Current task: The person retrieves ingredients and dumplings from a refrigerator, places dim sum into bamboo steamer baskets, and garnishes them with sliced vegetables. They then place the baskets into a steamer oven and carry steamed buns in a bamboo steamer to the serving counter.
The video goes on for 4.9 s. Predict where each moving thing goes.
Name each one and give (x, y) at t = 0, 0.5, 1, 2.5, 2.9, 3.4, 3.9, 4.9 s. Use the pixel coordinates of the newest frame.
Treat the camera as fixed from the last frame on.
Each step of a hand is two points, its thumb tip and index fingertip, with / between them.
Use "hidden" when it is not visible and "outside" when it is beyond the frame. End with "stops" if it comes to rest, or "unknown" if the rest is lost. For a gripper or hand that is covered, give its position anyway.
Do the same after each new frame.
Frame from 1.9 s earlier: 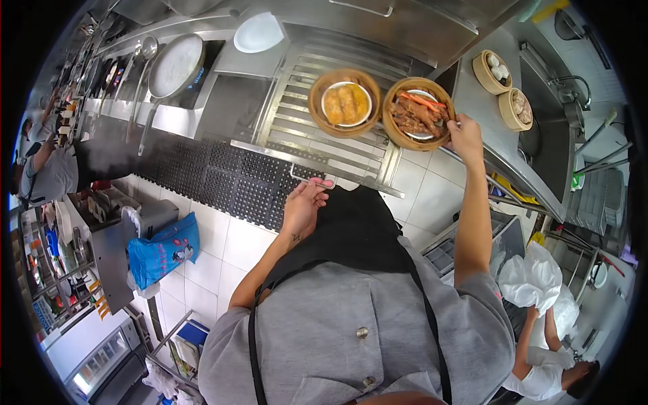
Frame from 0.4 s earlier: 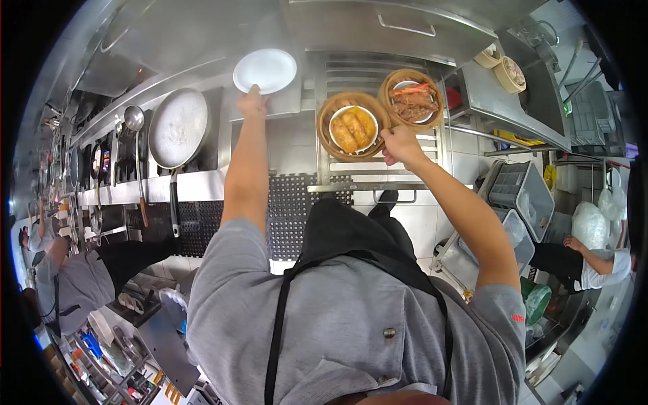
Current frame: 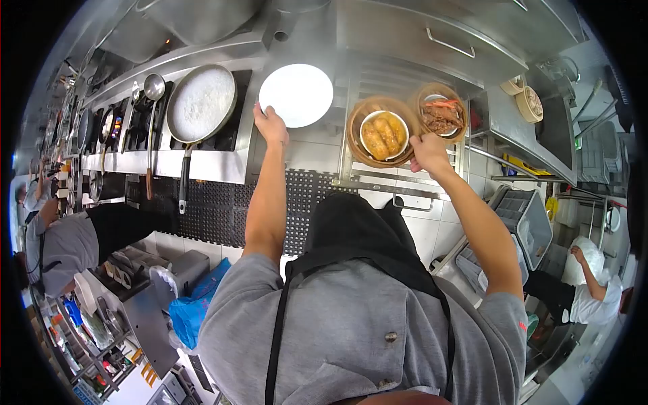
white plate: (296, 95) (307, 128) (380, 157) (441, 174) (420, 194) (380, 235) (440, 292) (415, 299)
bamboo basket of yellow rolls: (383, 133) (350, 111) (317, 142) (284, 178) (285, 184) (273, 191) (286, 244) (287, 264)
steel steamer drawer: (403, 190) (403, 190) (403, 190) (420, 90) (422, 77) (447, 93) hidden hidden
steel steamer drawer: (446, 46) (446, 46) (446, 46) (446, 46) (446, 46) (447, 56) (448, 184) (448, 180)
left hand: (269, 107)/(262, 100) (279, 121)/(286, 112) (269, 156)/(277, 138) (247, 206)/(260, 182) (252, 213)/(261, 191) (241, 218)/(249, 195) (263, 273)/(267, 248) (267, 294)/(268, 268)
right hand: (412, 136)/(414, 153) (395, 111)/(399, 134) (370, 142)/(379, 153) (425, 94)/(419, 103) (423, 81)/(421, 88) (455, 65)/(457, 68) (460, 216)/(462, 207) (517, 156)/(510, 145)

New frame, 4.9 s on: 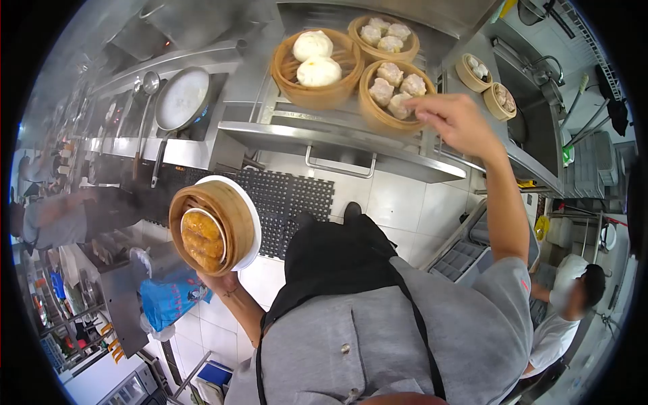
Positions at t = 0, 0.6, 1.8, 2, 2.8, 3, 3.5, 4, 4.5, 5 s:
white plate: (231, 222) (227, 219) (230, 224) (232, 221) (235, 250) (232, 254) (248, 215) (220, 224) (226, 227) (219, 222)
bamboo basket of yellow rolls: (211, 228) (210, 226) (213, 230) (215, 226) (230, 241) (228, 245) (219, 237) (212, 229) (220, 233) (215, 225)
bamboo basket with two white buns: (317, 67) (311, 68) (302, 72) (285, 66) (191, 219) (191, 223) (209, 221) (174, 237) (181, 250) (181, 238)
bamboo basket of pink dumplings: (501, 101) (501, 101) (501, 101) (501, 101) (501, 101) (501, 101) (501, 101) (501, 99) (499, 102) (519, 108)
left hand: (193, 253)/(199, 232) (190, 250)/(195, 230) (192, 254)/(197, 235) (193, 250)/(198, 233) (188, 236)/(192, 224) (188, 238)/(191, 226) (186, 244)/(192, 227) (182, 257)/(189, 242) (198, 266)/(198, 248) (184, 259)/(189, 237)
right hand: (422, 114)/(412, 103) (357, 95)/(350, 85) (338, 91)/(334, 80) (330, 87)/(321, 70) (219, 257)/(201, 255) (217, 257)/(206, 257) (301, 238)/(289, 215) (500, 113)/(507, 104) (497, 113)/(505, 108) (526, 145)/(531, 135)

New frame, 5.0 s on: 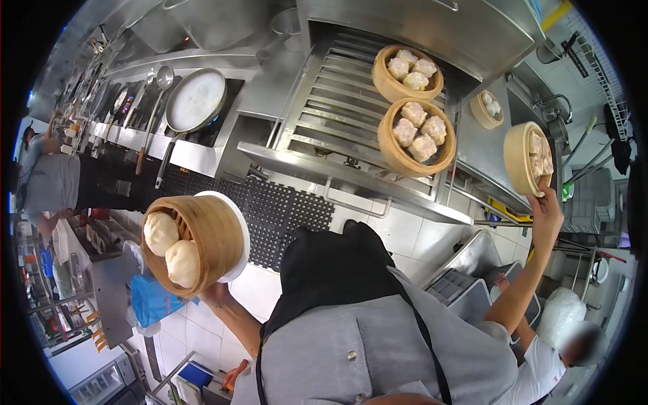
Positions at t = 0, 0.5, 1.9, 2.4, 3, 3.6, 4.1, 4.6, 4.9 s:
white plate: (223, 236) (212, 231) (234, 244) (224, 231) (210, 245) (206, 247) (208, 245) (190, 261) hidden
bamboo basket of yellow rolls: (219, 239) (209, 234) (229, 247) (218, 232) (206, 246) (201, 248) (205, 247) hidden hidden
steel steamer drawer: (359, 186) (359, 186) (359, 186) (359, 186) (359, 186) (357, 179) (387, 85) (338, 91) hidden
bamboo basket with two white buns: (182, 247) (174, 239) (191, 256) (184, 242) (176, 253) (173, 254) (176, 257) (175, 286) (160, 321)
bamboo basket of pink dumplings: (530, 158) (344, 95) (345, 60) (345, 60) (345, 60) (345, 60) hidden hidden hidden
bamboo basket of white dumplings: (488, 108) (488, 108) (487, 116) (520, 151) (315, 121) (311, 126) (311, 126) hidden hidden
left hand: (185, 269)/(192, 248) (171, 263)/(177, 243) (206, 272)/(207, 255) (185, 265)/(191, 246) (167, 278)/(175, 256) (160, 283)/(168, 260) (169, 277)/(174, 259) (172, 307)/(170, 291) (163, 345)/(158, 333)
right hand: (531, 196)/(537, 186) (371, 135)/(375, 117) (482, 127)/(489, 123) (524, 186)/(532, 177) (360, 151)/(365, 131) (362, 213)/(358, 210) (380, 99)/(388, 100) (317, 87)/(321, 75) (134, 288)/(140, 279)

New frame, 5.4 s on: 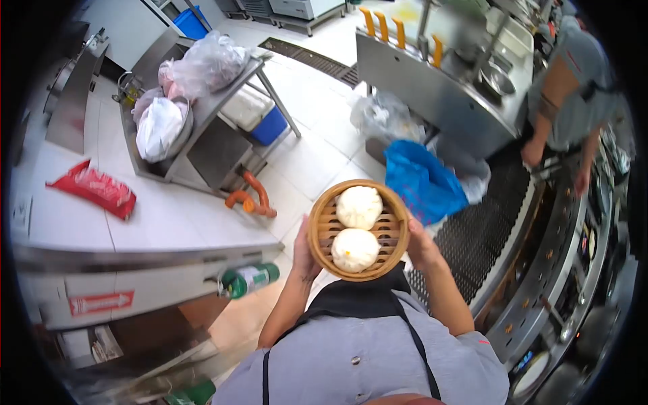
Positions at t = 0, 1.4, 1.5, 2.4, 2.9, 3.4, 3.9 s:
bamboo basket with two white buns: (358, 230) outside outside outside outside outside outside
left hand: (304, 219)/(330, 213) outside outside outside outside outside outside
right hand: (412, 222)/(389, 203) outside outside outside outside outside outside

